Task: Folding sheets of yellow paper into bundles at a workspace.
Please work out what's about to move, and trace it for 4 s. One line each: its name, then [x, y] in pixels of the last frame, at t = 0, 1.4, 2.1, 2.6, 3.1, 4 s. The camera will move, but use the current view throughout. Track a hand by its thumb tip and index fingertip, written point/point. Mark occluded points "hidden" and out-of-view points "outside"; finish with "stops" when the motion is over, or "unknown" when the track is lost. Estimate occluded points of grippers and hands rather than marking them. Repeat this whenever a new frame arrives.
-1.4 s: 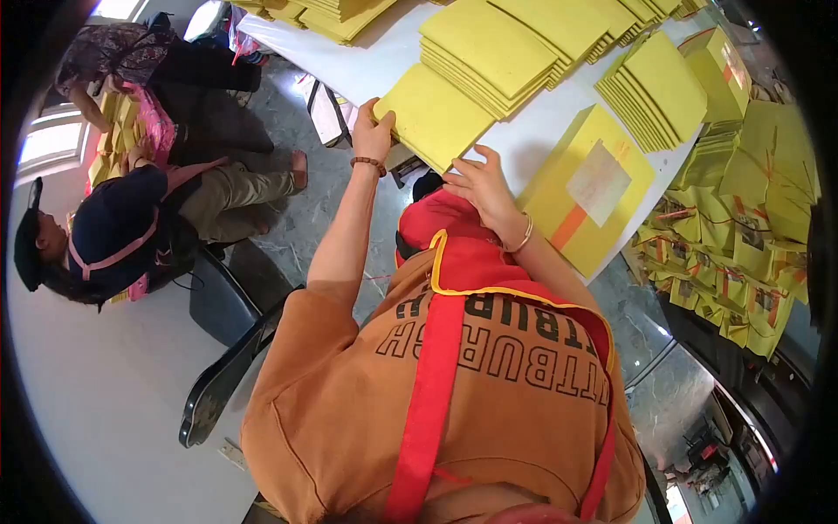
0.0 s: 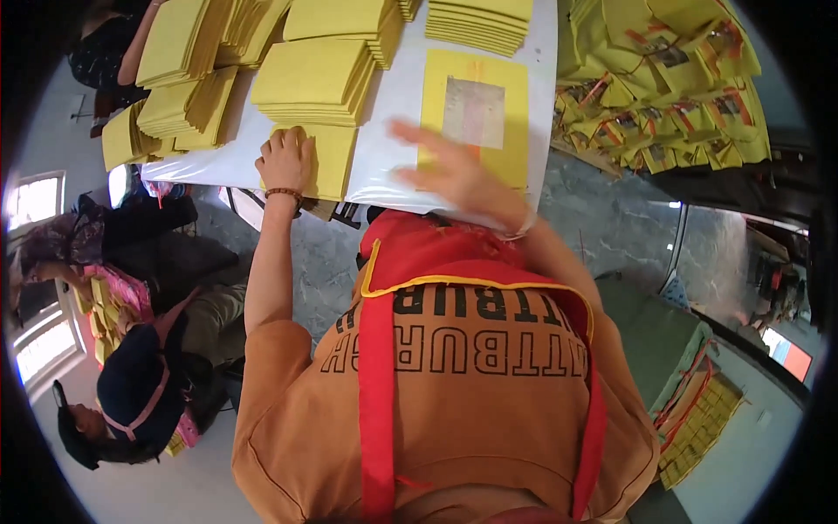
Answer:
left hand: [307, 142]/[294, 129] [445, 171]/[440, 167] [444, 162]/[438, 163] [437, 151]/[435, 152] [428, 161]/[442, 131] [433, 137]/[422, 144]
right hand: [400, 173]/[391, 128] [528, 160]/[509, 168] [523, 165]/[509, 161] [507, 161]/[505, 147] [512, 159]/[506, 148] [514, 168]/[513, 161]

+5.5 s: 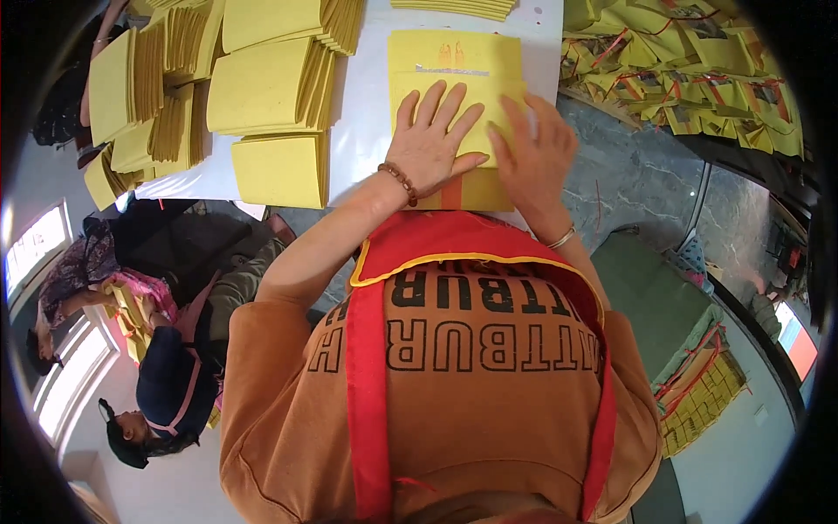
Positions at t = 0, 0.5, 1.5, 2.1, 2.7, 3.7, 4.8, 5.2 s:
yellow paper bundle with silver foil: [458, 122] [443, 123] [248, 234] [272, 191] stops
left hand: [479, 155]/[477, 106] [440, 129]/[444, 86] [272, 204]/[280, 177] [276, 190]/[297, 161] [303, 184]/[295, 150] [397, 195]/[404, 172] [436, 201]/[449, 149] [435, 206]/[448, 146]
right hand: [493, 134]/[507, 99] [459, 141]/[468, 95] [533, 121]/[528, 100] [528, 123]/[524, 107] [534, 124]/[529, 108] [492, 144]/[498, 124] [523, 136]/[516, 100] [517, 157]/[501, 117]

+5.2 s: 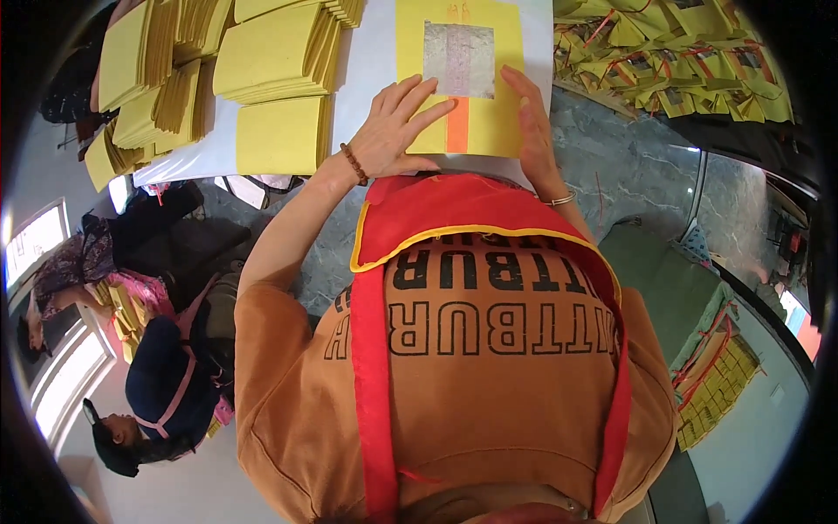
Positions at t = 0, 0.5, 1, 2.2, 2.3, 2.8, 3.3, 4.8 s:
yellow paper bundle with silver foil: [458, 71] [458, 71] [458, 71] [459, 71] [458, 71] [458, 71] [456, 72] [465, 93]
left hand: [441, 165]/[452, 102] [438, 165]/[451, 106] [435, 158]/[451, 107] [433, 140]/[429, 131] [433, 134]/[426, 129] [422, 101]/[418, 109] [421, 103]/[416, 112] [404, 116]/[432, 95]
right hand: [522, 103]/[503, 72] [521, 95]/[493, 81] [503, 111]/[495, 92] [521, 98]/[501, 109] [523, 96]/[501, 110] [511, 107]/[497, 89] [489, 119]/[492, 84] [513, 128]/[507, 109]

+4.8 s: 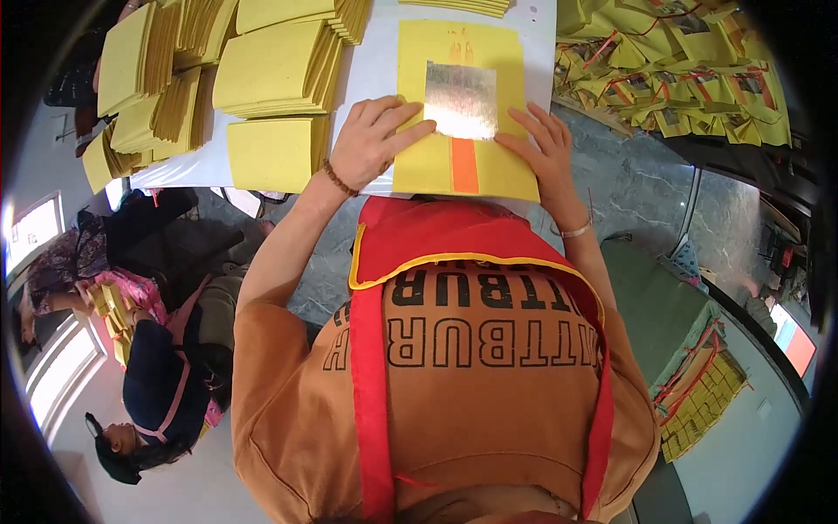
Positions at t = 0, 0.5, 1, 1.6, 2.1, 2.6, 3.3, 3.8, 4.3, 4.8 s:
yellow paper bundle with silver foil: [462, 121] [455, 110] [450, 108] [450, 105] [452, 106] [453, 106] [442, 108] [270, 156] [286, 146] [283, 144]
left hand: [401, 142]/[430, 122] [407, 136]/[409, 135] [407, 120]/[409, 126] [416, 116]/[400, 97] [467, 137]/[471, 94] [426, 114]/[420, 73] [415, 120]/[400, 115] [233, 164]/[235, 160] [253, 150]/[248, 152] [274, 141]/[256, 132]
right hand: [508, 157]/[503, 138] [500, 134]/[499, 122] [500, 125]/[502, 106] [499, 122]/[501, 106] [482, 118]/[493, 84] [437, 134]/[449, 81] [465, 112]/[485, 63] [304, 164]/[297, 106] [325, 157]/[318, 121] [321, 192]/[303, 174]

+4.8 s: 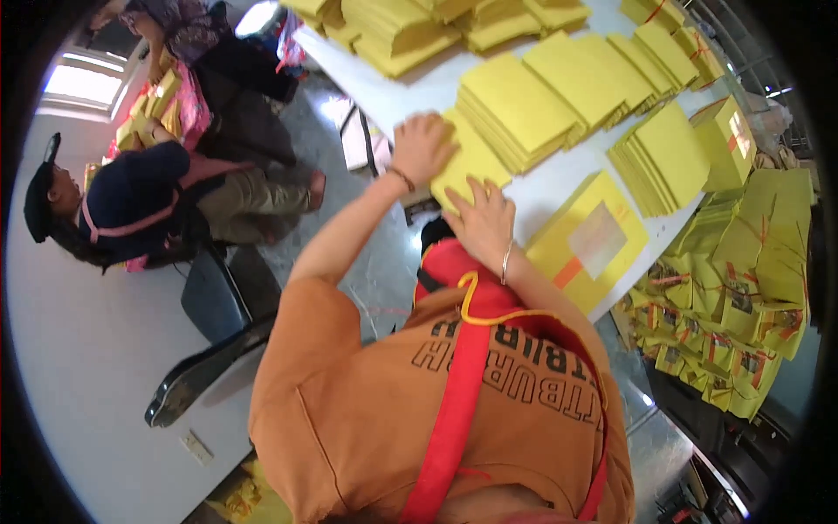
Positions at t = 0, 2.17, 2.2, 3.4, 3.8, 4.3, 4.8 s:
yellow paper bundle with silver foil: [591, 245] [583, 243] [583, 243] [580, 245] [563, 273] [572, 251] [570, 250]
left hand: [449, 146]/[444, 126] [546, 261]/[541, 253] [545, 261]/[541, 254] [539, 239]/[565, 230] [526, 262]/[546, 263] [545, 232]/[529, 235] [551, 228]/[542, 218]
right hand: [448, 216]/[449, 191] [602, 287]/[584, 284] [602, 287]/[584, 283] [580, 290]/[587, 280] [570, 323]/[575, 310] [592, 288]/[603, 278] [589, 286]/[601, 275]

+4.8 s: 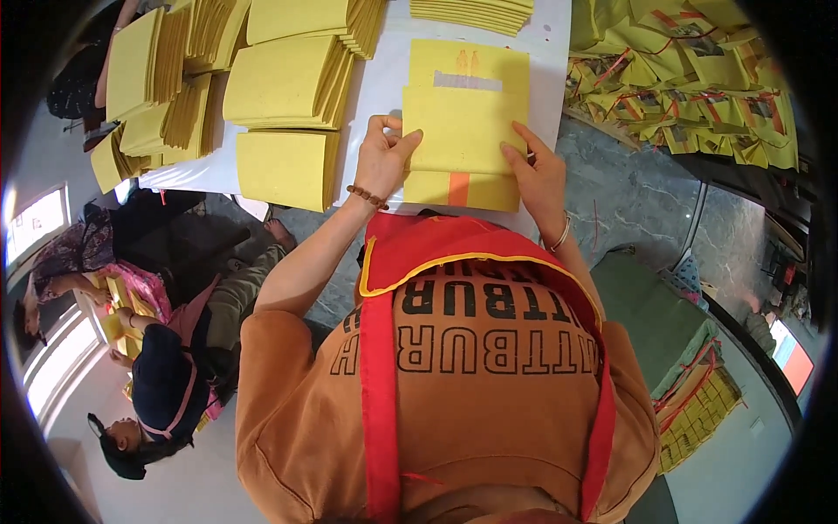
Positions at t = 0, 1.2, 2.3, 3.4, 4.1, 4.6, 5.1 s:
yellow paper bundle with silver foil: [462, 130] [464, 131] [469, 124] [475, 114] [330, 169] [299, 145] [303, 157]
left hand: [417, 133]/[404, 130] [468, 161]/[470, 119] [466, 176]/[475, 129] [419, 111]/[387, 86] [277, 177]/[272, 136] [265, 148]/[252, 126] [307, 147]/[289, 128]
right hand: [507, 150]/[515, 127] [464, 143]/[472, 103] [465, 152]/[465, 108] [467, 161]/[474, 103] [384, 186]/[380, 123] [334, 158]/[328, 130] [333, 162]/[330, 136]

